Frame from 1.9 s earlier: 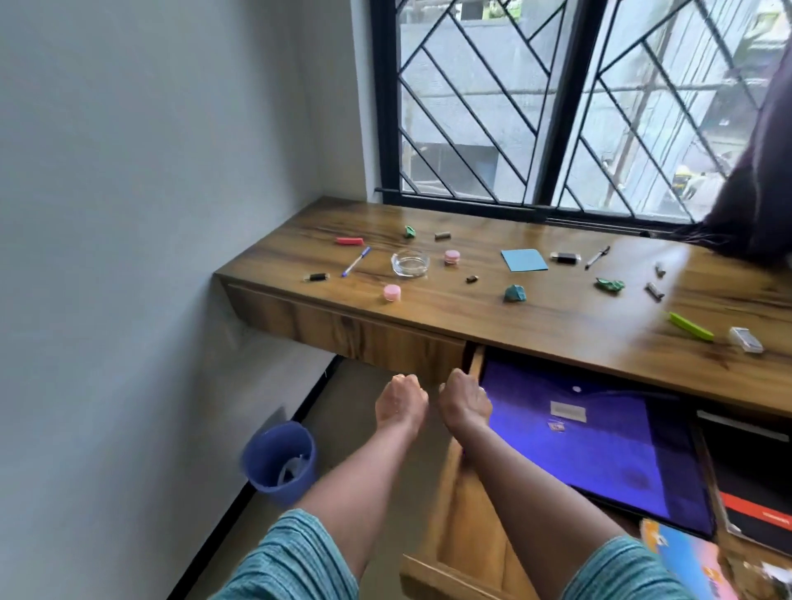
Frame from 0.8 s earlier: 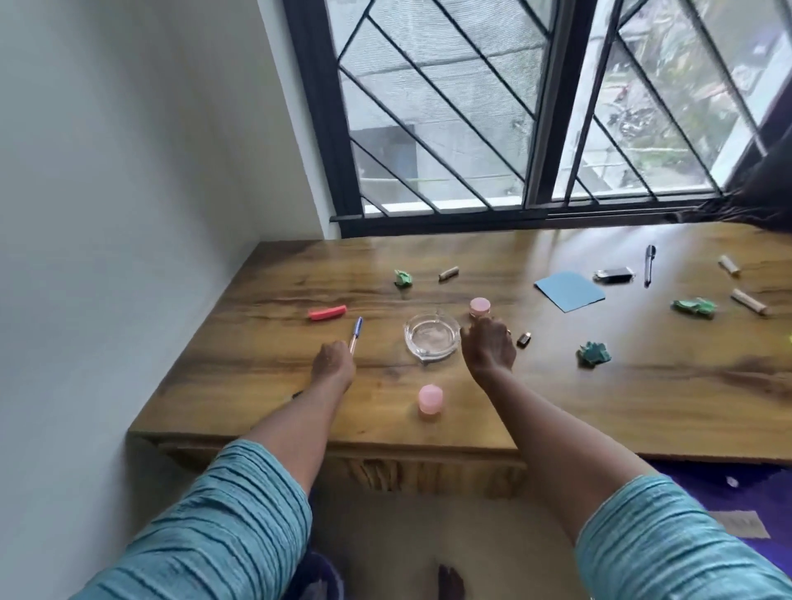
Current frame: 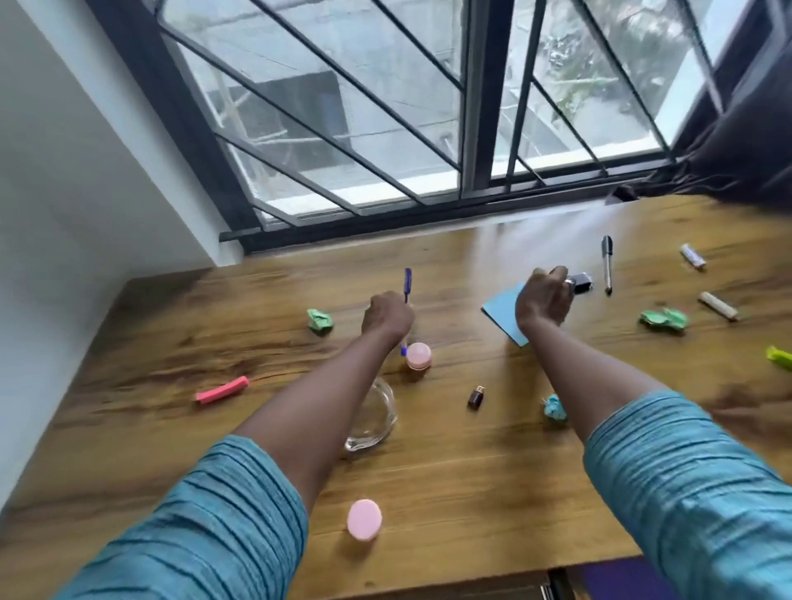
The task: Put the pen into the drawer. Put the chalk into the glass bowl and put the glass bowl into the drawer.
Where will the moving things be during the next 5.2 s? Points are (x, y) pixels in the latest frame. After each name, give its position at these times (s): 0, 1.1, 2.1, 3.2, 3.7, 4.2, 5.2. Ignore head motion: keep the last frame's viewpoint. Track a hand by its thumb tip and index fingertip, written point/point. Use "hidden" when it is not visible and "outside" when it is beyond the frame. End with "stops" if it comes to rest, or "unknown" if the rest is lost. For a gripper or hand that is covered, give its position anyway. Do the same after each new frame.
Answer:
blue-capped pen: (406, 309) (435, 372) outside outside outside outside hidden
black-capped pen: (608, 264) (648, 338) outside outside outside outside hidden
wooden drawer with purple folder and books: (619, 581) (619, 581) (619, 581) outside outside outside (777, 508)
left hand: (401, 305)/(398, 310) (439, 369)/(428, 372) outside outside outside outside (712, 544)/(711, 538)
right hand: (549, 284)/(544, 282) (686, 357)/(674, 356) outside outside outside outside outside

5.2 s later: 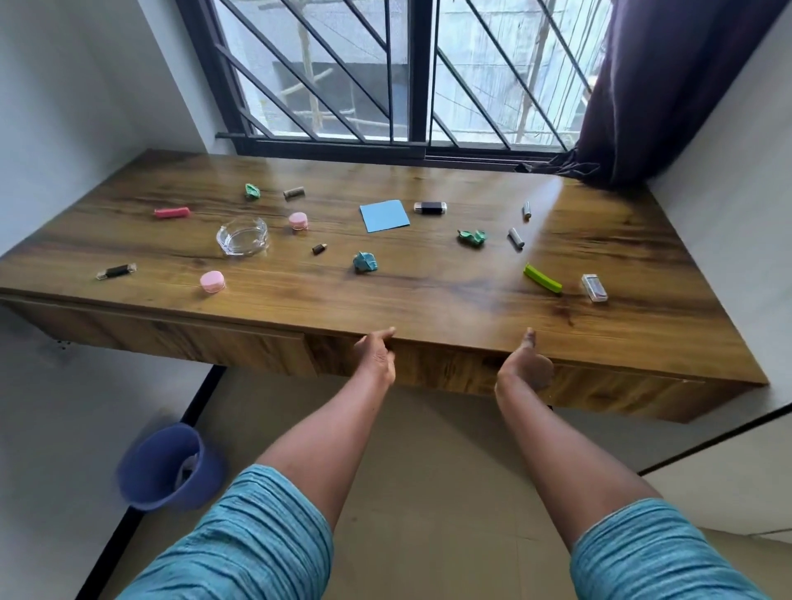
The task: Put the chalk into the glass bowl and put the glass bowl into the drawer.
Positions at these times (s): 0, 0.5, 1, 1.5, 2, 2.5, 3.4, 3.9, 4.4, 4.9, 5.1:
wooden drawer with purple folder and books: (495, 374) (490, 372) (394, 366) stops
longer white chalk-like stick: (516, 239) (516, 239) (516, 239) (516, 239) (514, 241) (460, 208) (242, 239) (239, 241) stops
white chalk-like stick: (526, 212) (526, 212) (526, 212) (526, 212) (523, 206) (476, 186) (247, 220) (245, 229) (243, 238) stops
greyish chalk-like stick: (293, 193) (293, 193) (293, 193) (293, 193) (293, 193) (293, 193) (293, 193) (293, 193) (288, 194) (283, 194) (266, 195)
left hand: (399, 337)/(396, 330) (389, 337)/(380, 337) (477, 250)/(476, 246) (517, 223)/(507, 226) (523, 228)/(508, 225) (463, 193)/(454, 194) (228, 220)/(232, 226) (210, 212)/(219, 221) (245, 194)/(244, 198) (261, 191)/(261, 194) (243, 196)/(244, 194)
right hand: (533, 331)/(532, 359) (525, 332)/(523, 355) (519, 259)/(514, 266) (538, 215)/(536, 220) (525, 203)/(526, 204) (473, 190)/(478, 187) (248, 228)/(254, 228) (249, 230)/(251, 231) (285, 185)/(285, 192) (284, 192)/(289, 194) (264, 198)/(270, 197)

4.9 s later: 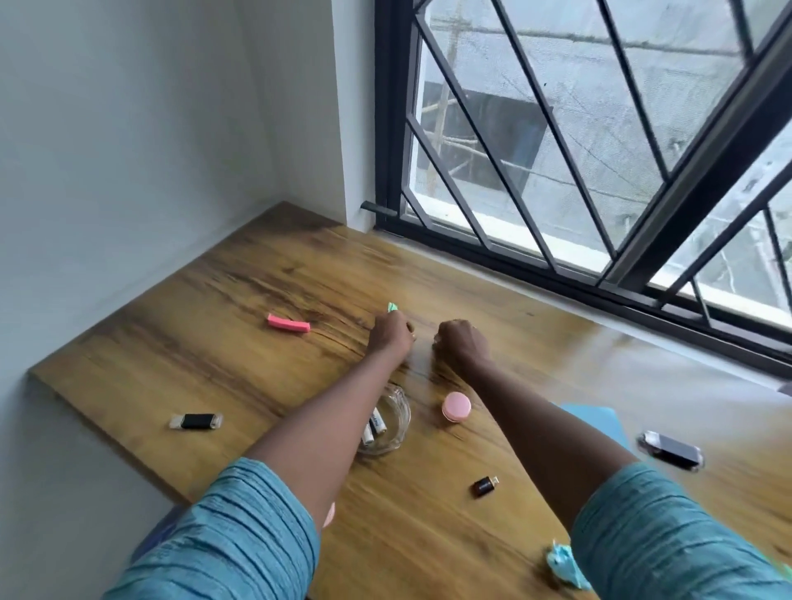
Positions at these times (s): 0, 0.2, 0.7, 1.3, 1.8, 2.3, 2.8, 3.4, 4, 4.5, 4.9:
plain wooden drawer: (272, 536) (272, 536) (272, 536) (272, 536) (272, 536) (272, 536) (262, 519) (275, 526) (240, 539) (229, 569) (228, 581)
greyish chalk-like stick: (437, 338) (419, 346) (382, 406) hidden hidden (380, 416) (380, 416) (380, 416) hidden hidden hidden
left hand: (410, 331)/(408, 330) (388, 341)/(388, 333) (346, 393)/(350, 387) (350, 394)/(356, 384) (289, 402)/(296, 402) (133, 519)/(148, 515) (169, 520)/(205, 525) (154, 509)/(201, 507) outside/(99, 593) outside outside
right hand: (440, 340)/(444, 338) (415, 353)/(422, 348) (392, 408)/(392, 407) (387, 401)/(385, 397) (377, 413)/(373, 404) (219, 545)/(223, 542) (279, 578)/(257, 585) outside/(289, 574) outside outside outside

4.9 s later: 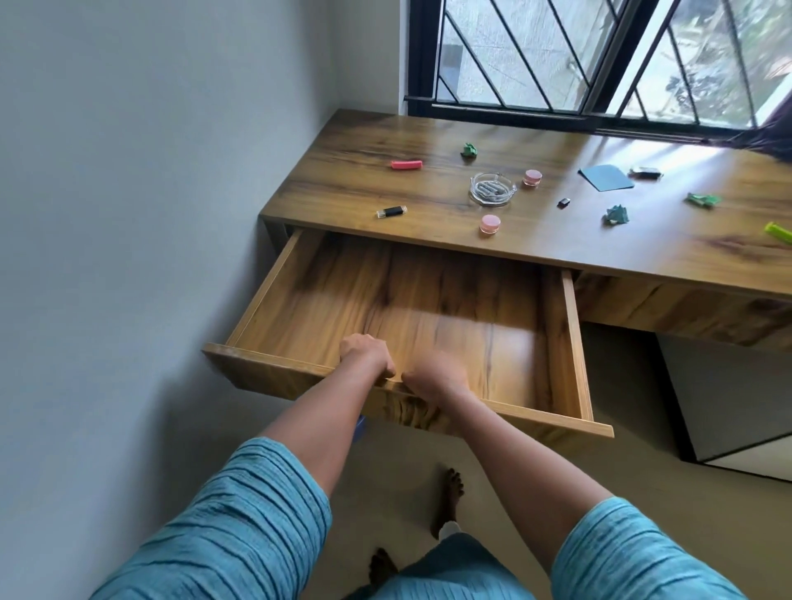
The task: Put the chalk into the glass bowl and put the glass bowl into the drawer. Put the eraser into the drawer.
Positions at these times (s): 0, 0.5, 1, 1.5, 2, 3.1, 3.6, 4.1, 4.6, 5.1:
plain wooden drawer: (415, 332) (404, 351) (399, 362) (381, 362) stops
glass bowl: (491, 189) (491, 189) (491, 189) (491, 189) (488, 190) (479, 295) (488, 404) (504, 429) (508, 431) hidden
left hand: (386, 365)/(369, 362) (374, 412)/(367, 415) (385, 430)/(376, 423) (440, 215)/(452, 226) (473, 163)/(471, 180) (465, 291)/(464, 283) (473, 400)/(474, 384) (489, 421)/(493, 404) (496, 383)/(495, 385) (610, 308)/(602, 315)
right hand: (406, 369)/(418, 380) (399, 415)/(407, 422) (407, 439)/(410, 455) (463, 227)/(470, 233) (470, 197)/(500, 164) (465, 304)/(482, 274) (469, 412)/(499, 372) (489, 440)/(517, 392) (493, 435)/(519, 389) (626, 332)/(618, 333)

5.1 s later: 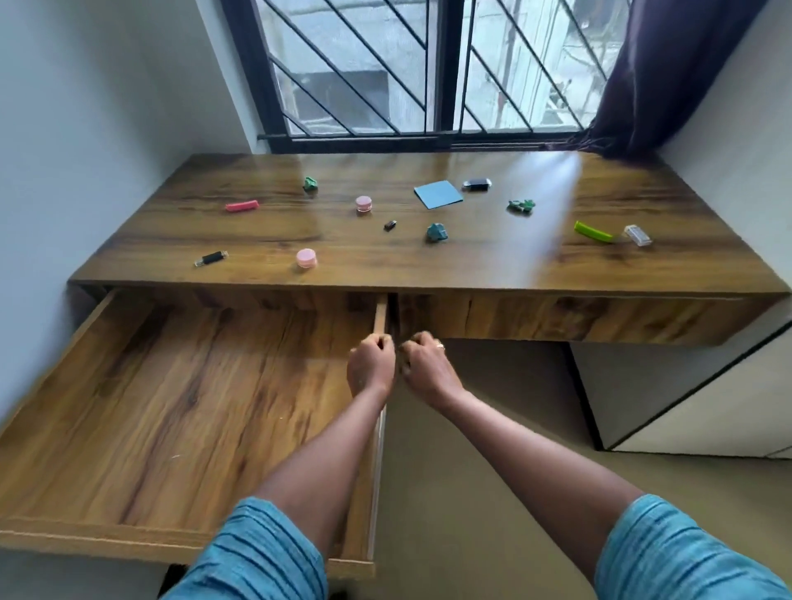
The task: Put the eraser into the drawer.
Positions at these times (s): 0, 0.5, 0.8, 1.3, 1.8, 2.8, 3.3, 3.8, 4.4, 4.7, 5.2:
wide black USB stick with clear caps: (476, 184) (476, 184) (476, 184) (476, 184) (439, 201) (345, 242) (311, 301) (269, 432) (248, 469) stops
slim black USB stick: (212, 259) (212, 259) (212, 259) (212, 259) (212, 259) (222, 260) (219, 311) (214, 454) (226, 458) stops
left hand: (385, 335)/(389, 340) (435, 235)/(430, 236) (446, 194)/(440, 191) (453, 176)/(446, 171) (425, 177)/(424, 174) (213, 258)/(213, 252) (216, 313)/(209, 311) (223, 455)/(206, 458) (227, 461)/(216, 453) (227, 462)/(216, 456) (218, 441)/(212, 436)
right hand: (401, 357)/(403, 357) (458, 252)/(454, 245) (471, 200)/(469, 198) (484, 168)/(479, 166) (467, 177)/(461, 179) (339, 244)/(342, 228) (302, 306)/(305, 289) (256, 428)/(260, 402) (243, 459)/(248, 456) (242, 458)/(251, 453) (240, 436)/(249, 436)

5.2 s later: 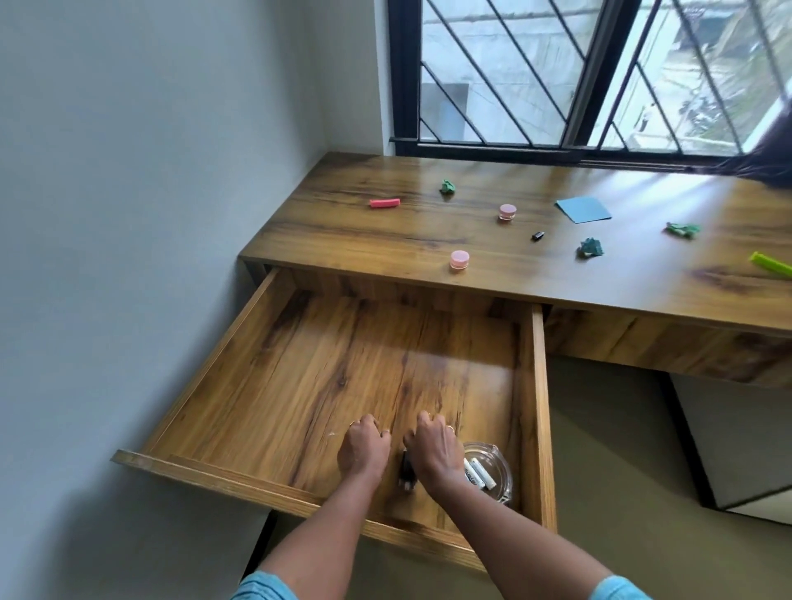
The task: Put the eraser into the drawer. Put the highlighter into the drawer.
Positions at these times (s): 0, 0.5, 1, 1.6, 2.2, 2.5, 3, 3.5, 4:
tiny black adapter: (537, 235) (537, 235) (537, 235) (537, 235) (585, 214) (663, 220) (679, 254) (587, 294) (394, 408)
small eraser in clear case: hidden outside outside outside outside hidden hidden hidden (469, 374)
left hand: (385, 425)/(374, 420) (495, 361)/(491, 362) (588, 311)/(576, 309) (547, 236)/(530, 238) (585, 213)/(578, 211) (665, 218)/(655, 217) (679, 252)/(669, 244) (584, 289)/(566, 281) (399, 408)/(387, 404)
right hand: (413, 424)/(416, 426) (520, 359)/(516, 360) (671, 320)/(665, 320) (683, 249)/(679, 246) (751, 251)/(745, 251) outside outside (660, 271)/(637, 261) (480, 375)/(463, 372)

